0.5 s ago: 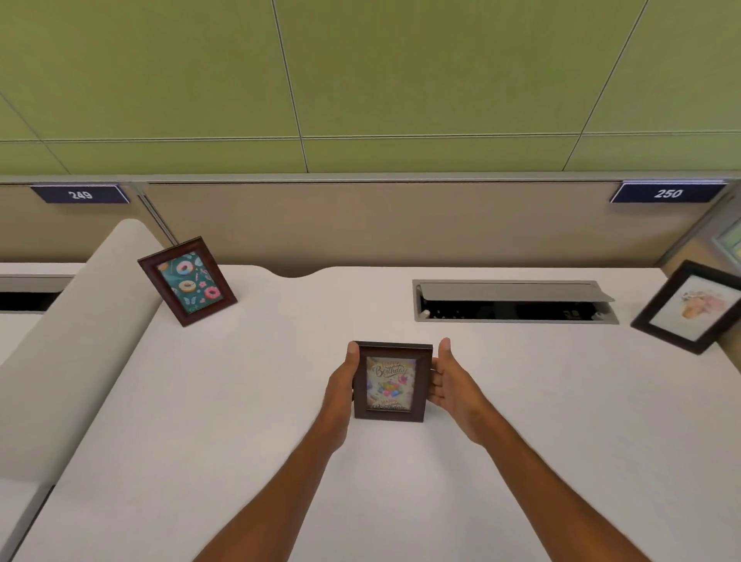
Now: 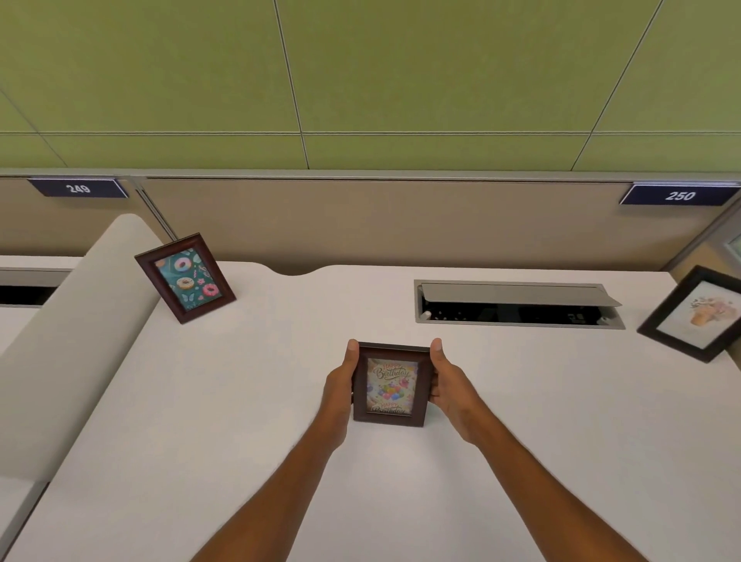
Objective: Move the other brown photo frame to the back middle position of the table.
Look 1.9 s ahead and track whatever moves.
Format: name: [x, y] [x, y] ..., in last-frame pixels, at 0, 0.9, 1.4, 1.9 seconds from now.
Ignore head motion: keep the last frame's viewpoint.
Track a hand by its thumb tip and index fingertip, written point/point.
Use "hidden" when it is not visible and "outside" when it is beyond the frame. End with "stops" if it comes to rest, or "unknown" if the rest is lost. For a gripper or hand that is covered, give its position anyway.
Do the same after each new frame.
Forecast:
brown photo frame with birthday picture: [391, 385] [376, 271] [375, 261] [375, 260]
left hand: [353, 341]/[381, 352] [343, 238]/[361, 253] [347, 227]/[364, 244] [348, 231]/[362, 248]
right hand: [432, 341]/[407, 360] [406, 227]/[387, 248] [402, 223]/[387, 242] [403, 224]/[390, 242]

